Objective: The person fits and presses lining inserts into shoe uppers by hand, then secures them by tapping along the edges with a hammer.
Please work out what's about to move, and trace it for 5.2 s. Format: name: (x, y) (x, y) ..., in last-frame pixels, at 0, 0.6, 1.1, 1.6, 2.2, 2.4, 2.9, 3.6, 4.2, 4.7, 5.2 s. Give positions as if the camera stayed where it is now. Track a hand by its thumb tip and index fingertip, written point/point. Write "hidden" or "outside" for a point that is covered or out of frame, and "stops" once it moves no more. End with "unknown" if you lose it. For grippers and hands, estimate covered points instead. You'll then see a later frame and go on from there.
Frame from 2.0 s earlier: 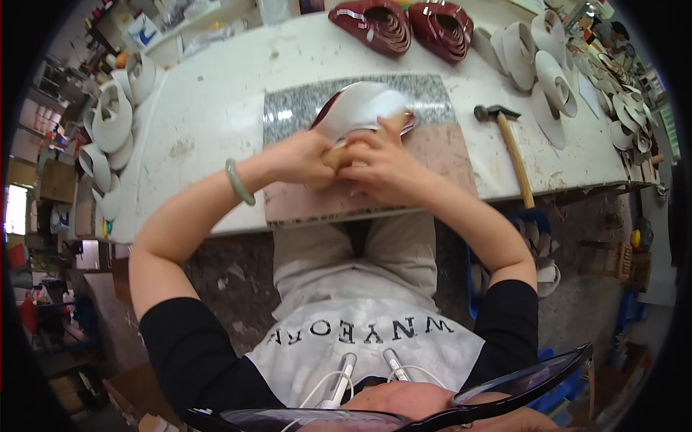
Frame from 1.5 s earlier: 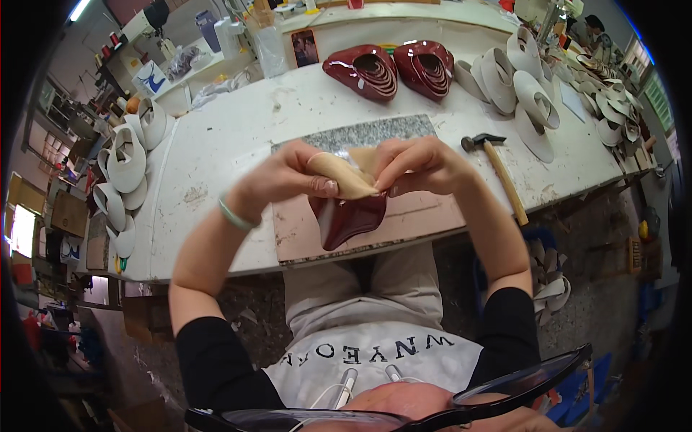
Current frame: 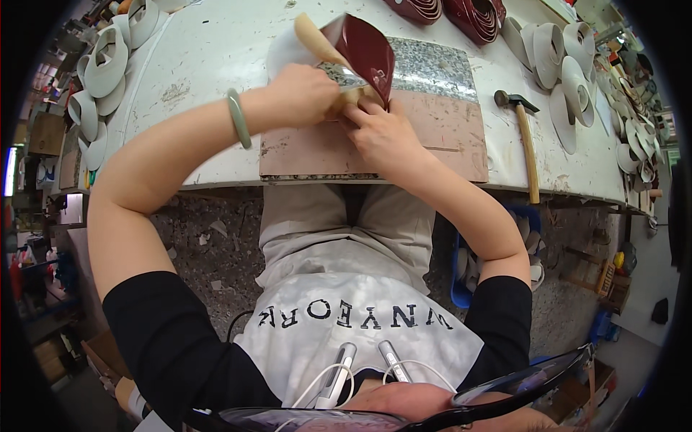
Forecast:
red shoe upper with tan and white lining: (348, 63) (309, 74) (290, 82) (283, 81) (389, 64) (389, 52) (380, 48) (360, 88) (371, 123) (373, 126) (372, 129)
left hand: (327, 115)/(314, 104) (304, 120)/(287, 107) (284, 117)/(280, 114) (278, 115)/(277, 101) (347, 113)/(342, 111) (373, 116)/(369, 112) (315, 68)/(349, 74) (311, 77)/(300, 79) (372, 92)/(362, 84) (387, 102)/(366, 87) (389, 101)/(370, 88)
right hand: (367, 142)/(343, 121) (354, 136)/(333, 119) (343, 141)/(322, 126) (322, 129)/(311, 120) (408, 125)/(398, 109) (413, 118)/(401, 94) (365, 78)/(371, 74) (412, 99)/(413, 94) (391, 82)/(405, 94) (394, 106)/(408, 115) (417, 127)/(416, 99)

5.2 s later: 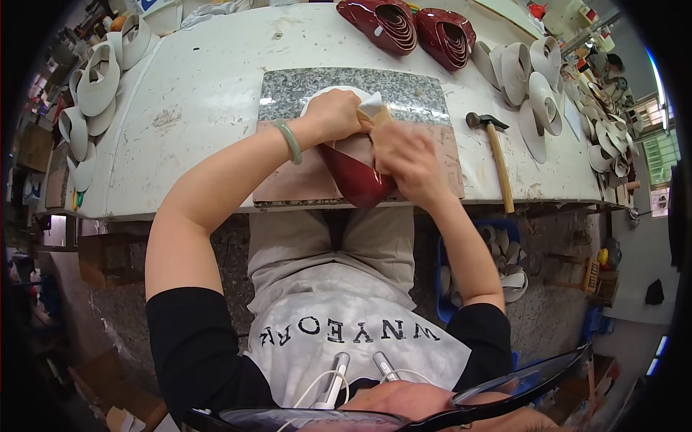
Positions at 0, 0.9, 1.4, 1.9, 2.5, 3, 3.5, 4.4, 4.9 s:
red shoe upper with tan and white lining: (355, 157) (344, 169) (345, 171) (343, 167) (340, 153) (339, 181) (337, 169) (335, 171) (327, 162)
left hand: (370, 130)/(352, 118) (354, 150)/(351, 139) (348, 144)/(333, 134) (335, 133)/(317, 116) (331, 117)/(309, 118) (333, 174)/(346, 144) (318, 164)/(310, 149) (329, 167)/(314, 145) (306, 153)/(312, 124)
right hand: (397, 153)/(395, 127) (359, 158)/(360, 130) (360, 144)/(372, 134) (367, 130)/(370, 120) (360, 167)/(342, 142) (354, 157)/(340, 108) (332, 153)/(340, 141) (346, 149)/(351, 138) (350, 145)/(358, 132)

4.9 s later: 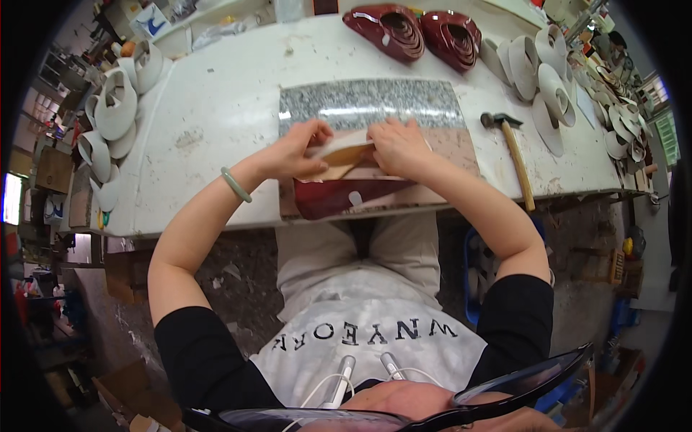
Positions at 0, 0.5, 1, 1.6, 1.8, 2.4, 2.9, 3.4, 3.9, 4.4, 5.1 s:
red shoe upper with tan and white lining: (348, 175) (353, 187) (344, 193) (344, 191) (344, 192) (352, 189) (353, 188) (356, 183) (353, 183) (385, 138) (411, 141)
hammer with wooden handle: (514, 152) (514, 152) (514, 152) (514, 152) (514, 152) (514, 152) (514, 152) (514, 152) (515, 153) (465, 137) (469, 171)
left hand: (327, 167)/(331, 139) (352, 168)/(343, 112) (345, 175)/(348, 127) (336, 189)/(345, 155) (328, 194)/(340, 167) (360, 167)/(377, 126) (350, 157)/(363, 123) (356, 144)/(368, 125) (324, 156)/(312, 138) (383, 104)/(378, 98) (421, 100)/(420, 88)
right hand: (369, 156)/(376, 143) (361, 174)/(350, 150) (365, 178)/(359, 160) (356, 164)/(371, 152) (358, 164)/(380, 149) (372, 166)/(382, 151) (384, 153)/(386, 140) (380, 197)/(364, 169) (482, 140)/(496, 119) (453, 133)/(443, 103) (456, 171)/(447, 135)

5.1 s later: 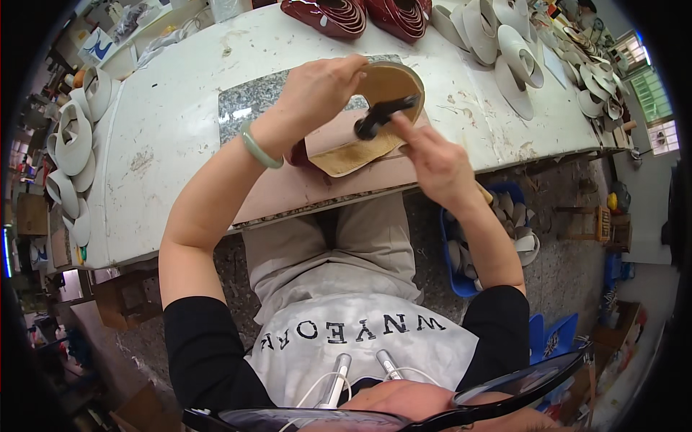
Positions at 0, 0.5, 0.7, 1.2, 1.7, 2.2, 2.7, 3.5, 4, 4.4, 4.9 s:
red shoe upper with tan and white lining: (357, 124) (350, 116) (324, 117) (244, 156) (230, 185) (244, 184) (254, 173) outside (320, 11) stops
hammer with wooden handle: (424, 149) (366, 162) (348, 163) (309, 173) (269, 177) (273, 185) (470, 103) (482, 118) stops
red shoe upper with tan and white lining: (62, 192) (62, 192) (62, 192) (62, 192) (62, 192) (62, 192) (62, 192) (62, 192) (62, 192) (61, 187) (39, 149)
stack of white inside-out shoe uppers: (77, 222) (77, 222) (77, 222) (77, 222) (77, 222) (77, 222) (77, 222) (77, 222) (77, 222) (82, 223) (78, 173)
left hand: (363, 78)/(361, 65) (304, 101)/(306, 79) (276, 114)/(273, 90) (227, 200)/(202, 200) (243, 214)/(207, 211) (234, 219)/(231, 214) (198, 192)/(195, 184) (192, 106)/(196, 102) (98, 177)/(76, 190) (98, 167)/(68, 171) (69, 149)/(61, 156)
right hand: (412, 150)/(395, 113) (365, 168)/(335, 142) (349, 164)/(319, 138) (316, 178)/(276, 162) (297, 179)/(255, 162) (301, 184)/(257, 167) (471, 103)/(467, 96) (358, 29)/(361, 17) (326, 59)/(328, 28) (308, 99)/(306, 78) (304, 101)/(301, 84)

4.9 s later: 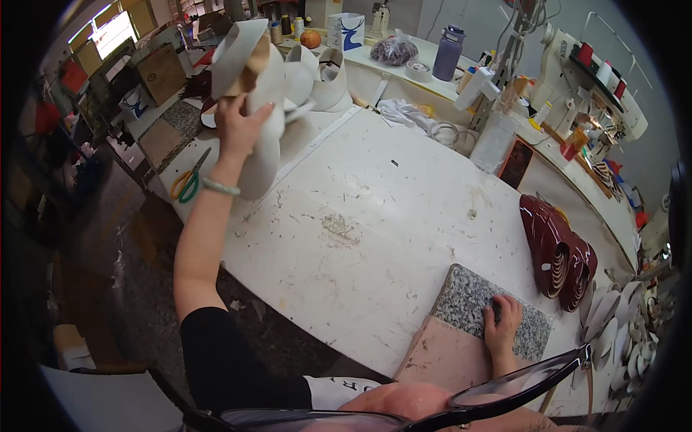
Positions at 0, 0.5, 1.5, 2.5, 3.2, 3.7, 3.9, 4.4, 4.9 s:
red shoe upper with tan and white lining: (240, 59) (453, 233) (515, 344) (507, 392) (533, 364) (534, 391) (536, 382) (511, 365) (509, 364)
stack of white inside-out shoe uppers: (259, 146) (364, 240) (411, 246) stops
left hand: (271, 109)/(253, 99) (413, 282)/(424, 266) (499, 295)/(502, 288) (495, 351)/(499, 342) (511, 334)/(514, 330) (503, 413)/(513, 397) (483, 381)/(489, 362) (466, 362)/(464, 351) (461, 365)/(458, 348)
right hand: (489, 311)/(499, 299) (496, 211)/(473, 211) (551, 361)/(553, 317) (497, 343)/(481, 333) (565, 343)/(558, 322) (529, 367)/(530, 365) (523, 367)/(521, 364) (479, 368)/(489, 361) (484, 365)/(493, 355)

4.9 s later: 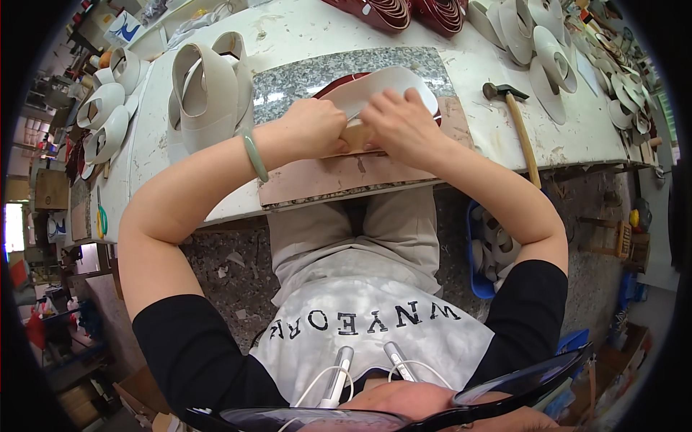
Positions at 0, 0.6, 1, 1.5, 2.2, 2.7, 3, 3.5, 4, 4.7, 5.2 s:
red shoe upper with tan and white lining: (373, 106) (367, 89) (371, 105) (368, 79) (341, 86) (334, 83) (323, 95) (299, 107) (290, 114) (302, 81) (369, 80)
left hand: (342, 150)/(325, 138) (336, 148)/(332, 143) (359, 98)/(380, 99) (356, 128)/(354, 127) (343, 136)/(336, 133) (331, 138)/(325, 130) (317, 139)/(313, 135) (306, 140)/(292, 133) (294, 147)/(282, 141) (308, 127)/(309, 122) (347, 141)/(348, 136)
right hand: (378, 136)/(376, 119) (355, 152)/(353, 145) (417, 119)/(411, 88) (402, 154)/(392, 143) (387, 159)/(384, 156) (370, 149)/(353, 141) (357, 153)/(337, 143) (359, 158)/(337, 142) (347, 159)/(327, 142) (361, 136)/(357, 128) (403, 144)/(381, 124)

